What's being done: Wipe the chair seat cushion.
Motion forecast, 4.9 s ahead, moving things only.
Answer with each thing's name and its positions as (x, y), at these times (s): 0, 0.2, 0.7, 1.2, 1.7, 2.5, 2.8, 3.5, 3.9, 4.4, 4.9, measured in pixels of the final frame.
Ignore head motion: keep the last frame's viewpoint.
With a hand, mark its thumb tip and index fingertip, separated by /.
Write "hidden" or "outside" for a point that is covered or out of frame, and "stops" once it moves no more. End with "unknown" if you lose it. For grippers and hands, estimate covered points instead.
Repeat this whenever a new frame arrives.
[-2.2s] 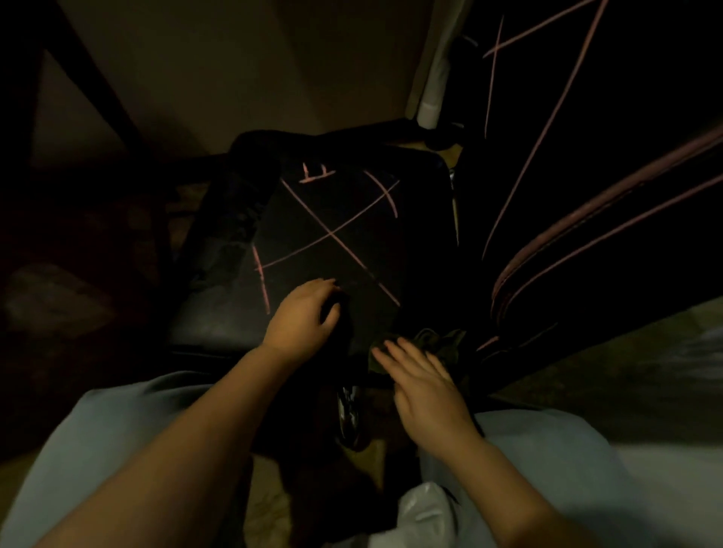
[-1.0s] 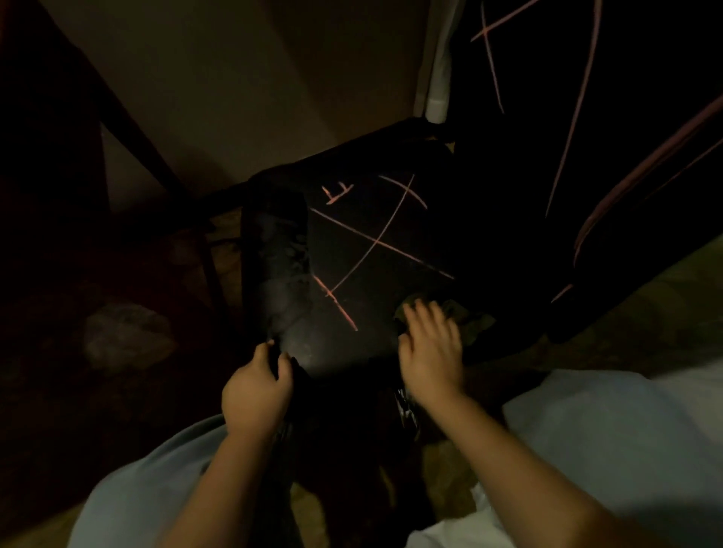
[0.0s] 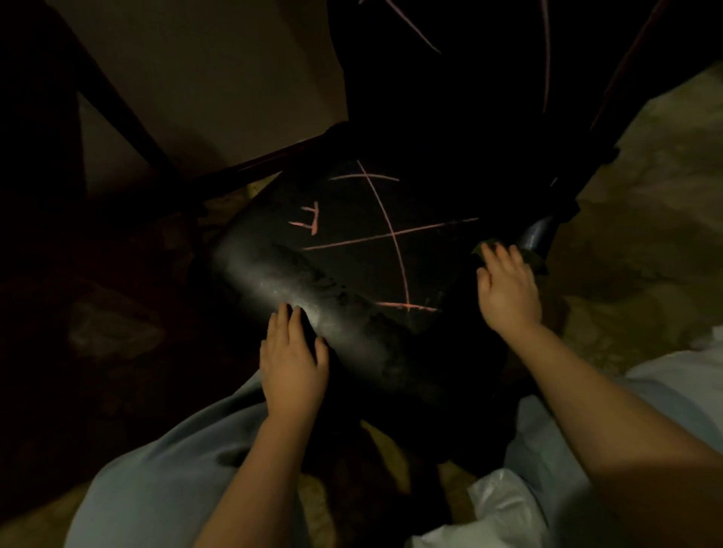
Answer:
dark green cleaning cloth: (508, 258) (508, 259) (398, 323) (517, 270) (497, 290) (416, 300) (479, 303) (470, 292) (434, 309) (507, 231) (426, 296)
black swivel chair with pink marks: (395, 232) (397, 232) (400, 228) (402, 230) (397, 230) (403, 228) (406, 225) (404, 227) (410, 228) (406, 235) (406, 236)
left hand: (319, 335)/(293, 304) (336, 338)/(309, 310) (344, 366)/(334, 341) (356, 358)/(349, 346) (337, 337)/(321, 312) (338, 333)/(315, 311) (398, 343)/(375, 319) (363, 329)/(346, 304) (399, 309)/(374, 291) (416, 311)/(382, 293) (401, 314)/(370, 292)
right hand: (483, 266)/(488, 243) (481, 271)/(493, 252) (350, 352)/(355, 328) (480, 280)/(483, 259) (447, 297)/(459, 275) (380, 331)/(374, 299) (460, 344)/(441, 310) (457, 320)/(456, 289) (445, 342)/(427, 324) (509, 245)/(507, 223) (442, 331)/(417, 309)

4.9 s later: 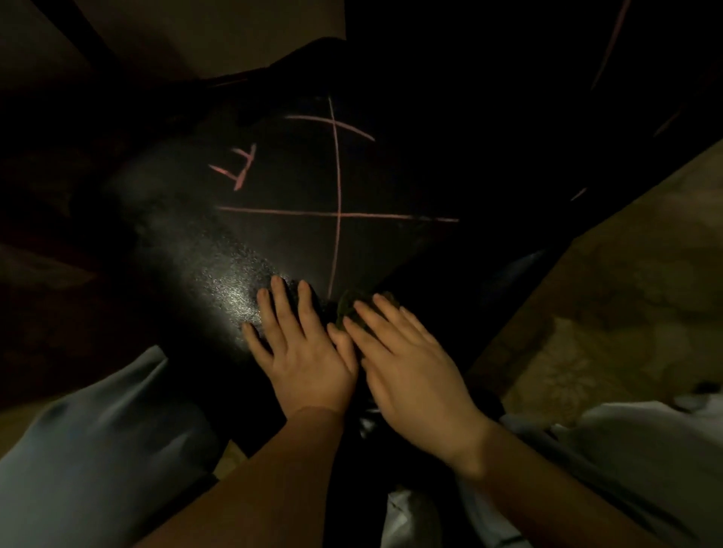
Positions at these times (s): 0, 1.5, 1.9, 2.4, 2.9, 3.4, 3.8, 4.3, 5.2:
dark green cleaning cloth: (361, 308) (471, 222) (372, 268) (408, 242) (452, 218) (347, 285) (484, 210) (335, 288) (377, 243)
black swivel chair with pink marks: (356, 220) (349, 215) (345, 216) stops
right hand: (369, 362)/(348, 322) (479, 245)/(467, 217) (389, 308)/(365, 283) (427, 272)/(401, 243) (452, 246)/(451, 217) (370, 317)/(340, 292) (484, 236)/(484, 206) (346, 329)/(320, 307) (380, 281)/(371, 257)

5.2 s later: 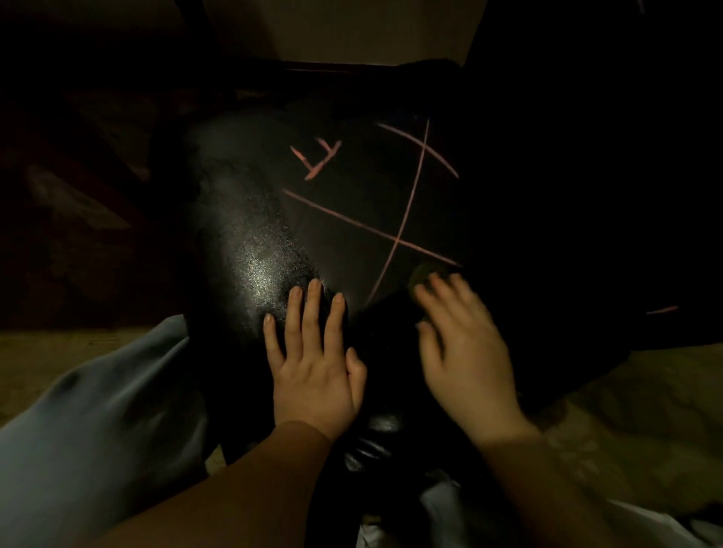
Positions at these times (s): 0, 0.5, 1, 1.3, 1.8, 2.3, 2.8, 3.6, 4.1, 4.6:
dark green cleaning cloth: (430, 280) (461, 268) (468, 268) (365, 312) (534, 258) (365, 306) (541, 259) (400, 283) (510, 255) (366, 297)
right hand: (425, 322)/(419, 292) (466, 306)/(455, 272) (467, 308)/(464, 277) (362, 357)/(346, 332) (531, 283)/(535, 253) (363, 347)/(352, 318) (532, 286)/(536, 256) (414, 325)/(393, 287) (506, 289)/(509, 258) (382, 330)/(360, 299)

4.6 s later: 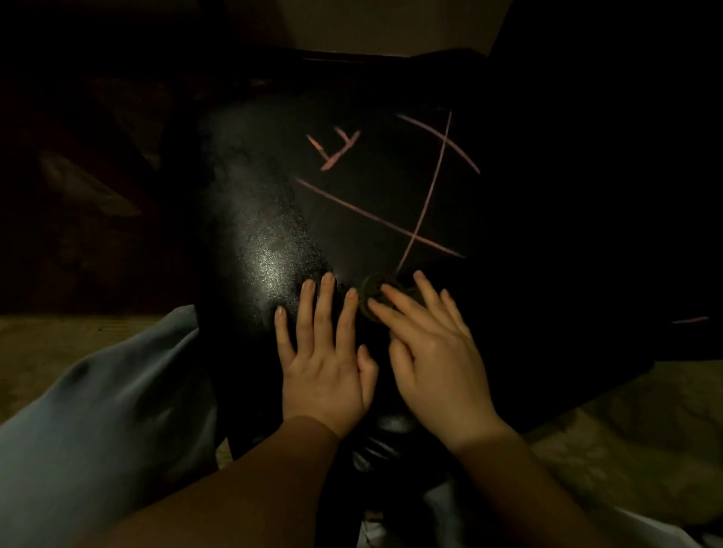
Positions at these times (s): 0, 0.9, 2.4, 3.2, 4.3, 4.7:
dark green cleaning cloth: (381, 294) (372, 291) (549, 255) (374, 287) (369, 287) (538, 248)
left hand: (357, 347)/(344, 290) (358, 341)/(342, 288) (358, 344)/(343, 289) (356, 346)/(336, 287) (356, 345)/(334, 283) (361, 347)/(367, 287)
right hand: (397, 329)/(374, 296) (369, 338)/(358, 305) (539, 282)/(549, 246) (380, 334)/(362, 293) (366, 341)/(352, 295) (534, 285)/(536, 246)

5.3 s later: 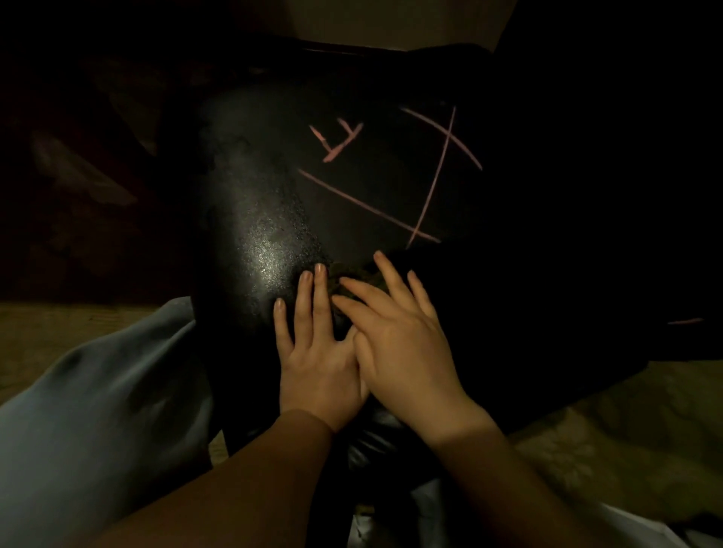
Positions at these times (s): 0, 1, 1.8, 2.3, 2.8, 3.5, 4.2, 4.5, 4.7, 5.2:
dark green cleaning cloth: (357, 284) (369, 268) (476, 234) (447, 241) (516, 237) (529, 290) (508, 291) (509, 246) (518, 173) (517, 210)
black swivel chair with pink marks: (419, 235) (420, 234) (419, 233) (420, 233) (418, 234) (412, 230) (414, 232) (410, 231) stops
left hand: (368, 339)/(351, 287) (362, 342)/(365, 288) (360, 343)/(369, 282) (359, 342)/(369, 281) (355, 340)/(366, 280) (312, 296)/(329, 249) (388, 323)/(403, 278) (383, 320)/(403, 276) (375, 320)/(403, 271) (359, 309)/(392, 266)
right hand: (357, 324)/(335, 296) (382, 310)/(356, 278) (471, 271)/(470, 241) (461, 284)/(444, 246) (517, 278)/(516, 241) (525, 323)/(525, 289) (482, 322)/(499, 293) (494, 277)/(511, 240) (510, 192)/(525, 163) (502, 236)/(515, 208)

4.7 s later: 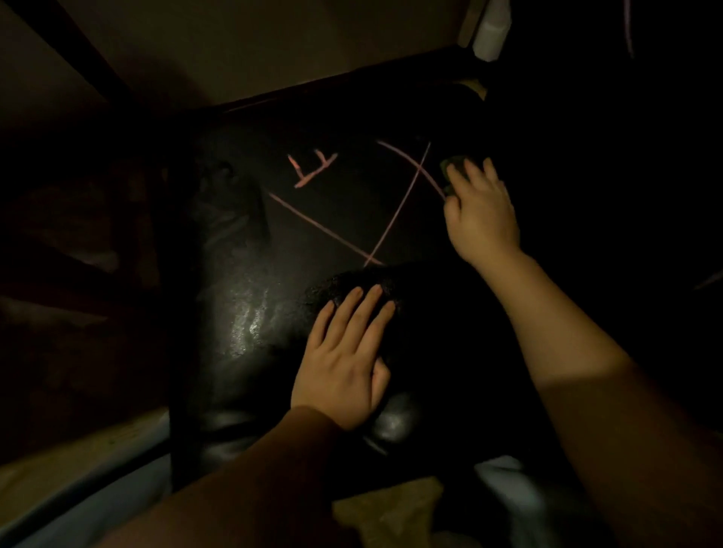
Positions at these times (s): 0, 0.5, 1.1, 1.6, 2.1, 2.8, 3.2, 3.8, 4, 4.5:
dark green cleaning cloth: (455, 173) (467, 207) (461, 146) (477, 225) (469, 165) (501, 275) (394, 276) (527, 235) (462, 236) (381, 272)
left hand: (376, 359)/(385, 303) (358, 354)/(373, 302) (355, 353)/(372, 302) (350, 350)/(369, 301) (352, 352)/(371, 300) (356, 356)/(368, 306) (386, 352)/(376, 306) (388, 355)/(383, 306) stops
right hand: (455, 193)/(458, 161) (462, 236)/(464, 205) (458, 161)/(466, 135) (467, 255)/(469, 225) (471, 182)/(475, 155) (499, 308)/(492, 277) (384, 302)/(376, 263) (531, 256)/(527, 228) (465, 272)/(457, 249) (398, 296)/(376, 270)

